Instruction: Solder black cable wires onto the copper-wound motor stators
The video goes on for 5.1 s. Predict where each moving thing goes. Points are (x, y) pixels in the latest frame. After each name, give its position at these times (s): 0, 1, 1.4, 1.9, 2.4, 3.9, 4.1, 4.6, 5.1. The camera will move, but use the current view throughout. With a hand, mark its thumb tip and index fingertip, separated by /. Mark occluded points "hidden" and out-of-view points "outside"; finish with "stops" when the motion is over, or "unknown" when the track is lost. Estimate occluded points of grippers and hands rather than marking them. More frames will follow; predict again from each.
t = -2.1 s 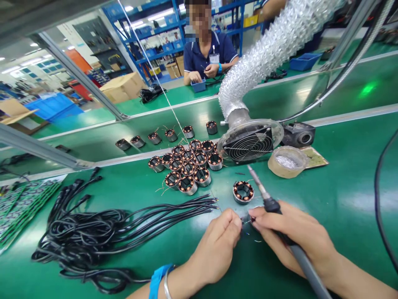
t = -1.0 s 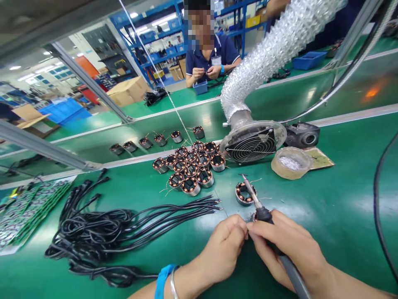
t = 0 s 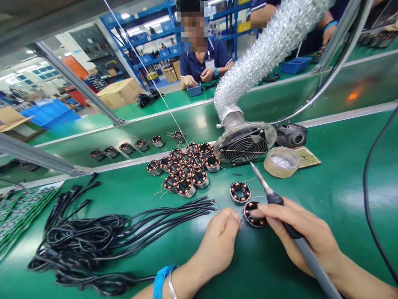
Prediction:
soldering iron: (290, 226) (318, 257) (326, 265) (332, 263) (305, 214) (263, 219) (263, 218) (277, 221) (292, 215)
copper-wound motor stator: (254, 213) (256, 214) (256, 214) (256, 214) (256, 214) (254, 218) (253, 218) (262, 221) (271, 254)
copper-wound motor stator: (239, 193) (239, 193) (239, 193) (239, 193) (239, 193) (239, 193) (239, 193) (239, 193) (254, 217)
black cable: (143, 278) (147, 275) (148, 276) (148, 276) (148, 275) (222, 224) (226, 228) (223, 248) (223, 248)
thin silver solder wire: (162, 98) (170, 105) (171, 106) (170, 105) (169, 104) (179, 105) (182, 106) (187, 107) (174, 110)
left hand: (238, 211)/(237, 229) (239, 212)/(238, 231) (239, 213)/(236, 231) (239, 211)/(237, 230) (239, 211)/(239, 230) (238, 220)/(239, 229) (237, 223)/(241, 231) (220, 211)/(230, 212) (234, 215)/(242, 223)
right hand: (270, 219)/(259, 210) (295, 245)/(281, 240) (300, 250)/(283, 244) (305, 243)/(294, 239) (284, 201)/(275, 194) (252, 216)/(241, 217) (251, 216)/(241, 216) (260, 220)/(252, 213) (268, 223)/(267, 207)

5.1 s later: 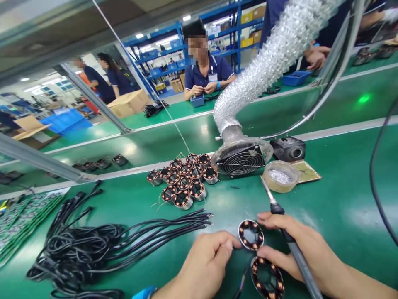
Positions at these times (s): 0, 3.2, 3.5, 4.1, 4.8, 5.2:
soldering iron: (289, 236) hidden (272, 223) (266, 239) (260, 224) (247, 235)
black cable: hidden (205, 217) (207, 238) (231, 241) (179, 236) (178, 238)
thin silver solder wire: (175, 125) (199, 127) (165, 129) (192, 117) (179, 121) (186, 123)
left hand: (230, 232)/(239, 241) (177, 227)/(176, 240) (188, 245)/(188, 255) (231, 227)/(234, 253) (230, 223)/(223, 230) (232, 231)/(230, 236)

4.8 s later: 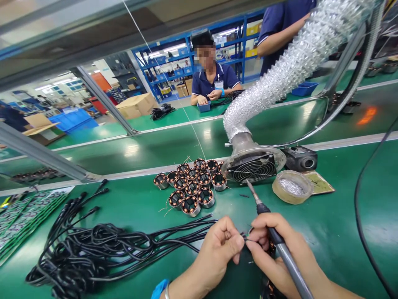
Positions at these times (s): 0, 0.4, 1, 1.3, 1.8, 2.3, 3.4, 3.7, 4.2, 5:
soldering iron: (276, 237) (265, 248) (275, 248) (284, 243) (313, 243) (308, 240) (304, 256) (301, 252) (269, 244) (271, 247)
copper-wound motor stator: (266, 245) (263, 243) (258, 240) (258, 239) (259, 238) (259, 238) (259, 238) (259, 238) hidden hidden
thin silver solder wire: (192, 126) (197, 128) (187, 131) (194, 135) (192, 139) (194, 142) (195, 144) (194, 143) (191, 140) (185, 138)
left hand: (245, 234)/(235, 241) (245, 243)/(241, 248) (245, 232)/(240, 243) (241, 224)/(234, 234) (238, 223)/(234, 234) (239, 223)/(234, 234) (239, 223)/(234, 236) (239, 222)/(235, 235) (242, 224)/(235, 239) (246, 230)/(236, 244)
right hand: (252, 240)/(252, 231) (246, 241)/(238, 236) (255, 238)/(244, 234) (266, 234)/(250, 223) (292, 234)/(282, 228) (284, 232)/(277, 228) (288, 248)/(272, 237) (284, 241)/(269, 224) (252, 230)/(241, 232) (254, 236)/(243, 236)

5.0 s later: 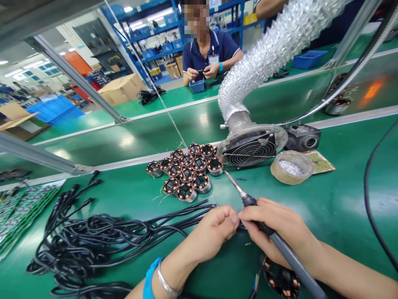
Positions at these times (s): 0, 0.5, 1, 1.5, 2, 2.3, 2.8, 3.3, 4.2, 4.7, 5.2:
soldering iron: (269, 230) (270, 223) (294, 239) (323, 241) (320, 259) (329, 259) (323, 260) (329, 257) (312, 235) (282, 240) (285, 229)
black cable: (183, 233) (182, 235) (187, 239) (188, 236) (190, 236) (191, 236) (191, 235) (191, 234) (189, 234) (183, 234) (182, 237)
thin silver solder wire: (172, 119) (169, 118) (168, 113) (172, 119) (175, 120) (176, 120) (175, 120) (174, 118) (169, 114) (164, 115) (167, 114)
left hand: (243, 215)/(233, 228) (239, 213)/(231, 222) (240, 211)/(232, 225) (237, 212)/(232, 227) (239, 213)/(234, 228) (238, 213)/(233, 229) (241, 213)/(235, 227) (241, 212)/(234, 226) (240, 213)/(234, 229) (241, 221)/(238, 234) (247, 217)/(237, 230)
right hand: (251, 220)/(240, 222) (252, 217)/(247, 215) (270, 223)/(256, 216) (295, 231)/(287, 225) (296, 249)/(282, 239) (300, 248)/(287, 239) (295, 249)/(283, 240) (302, 247)/(289, 236) (281, 221)/(271, 213) (262, 227)/(250, 229) (261, 228)/(255, 220)

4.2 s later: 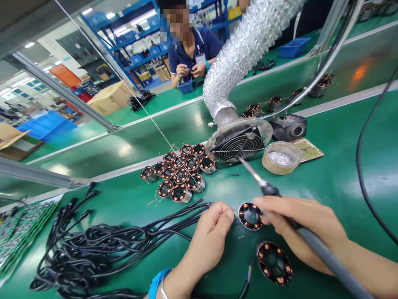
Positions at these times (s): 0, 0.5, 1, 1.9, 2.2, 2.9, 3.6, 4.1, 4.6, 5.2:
soldering iron: (295, 223) (269, 231) (273, 219) (304, 237) (318, 237) (317, 236) (322, 253) (324, 253) (327, 211) (265, 222)
left hand: (232, 208)/(228, 225) (233, 216)/(231, 229) (237, 212)/(231, 225) (235, 213)/(229, 229) (235, 214)/(229, 230) (236, 215)/(231, 232) (237, 216)/(232, 232) (236, 214)/(231, 231) (236, 214)/(234, 228) (238, 219)/(231, 224)
right hand: (268, 212)/(255, 206) (252, 220)/(239, 224) (251, 221)/(244, 214) (280, 227)/(263, 210) (292, 232)/(279, 225) (290, 231)/(277, 225) (295, 244)/(283, 238) (296, 244)/(283, 238) (303, 204)/(292, 192) (251, 218)/(240, 218)

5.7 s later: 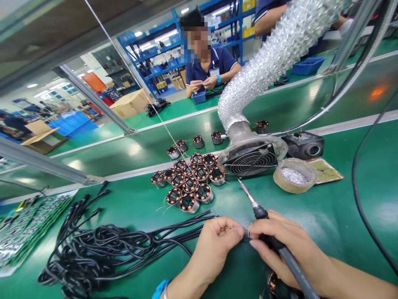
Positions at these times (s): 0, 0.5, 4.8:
left hand: (249, 229)/(242, 236) (245, 231)/(247, 238) (120, 162)/(113, 164)

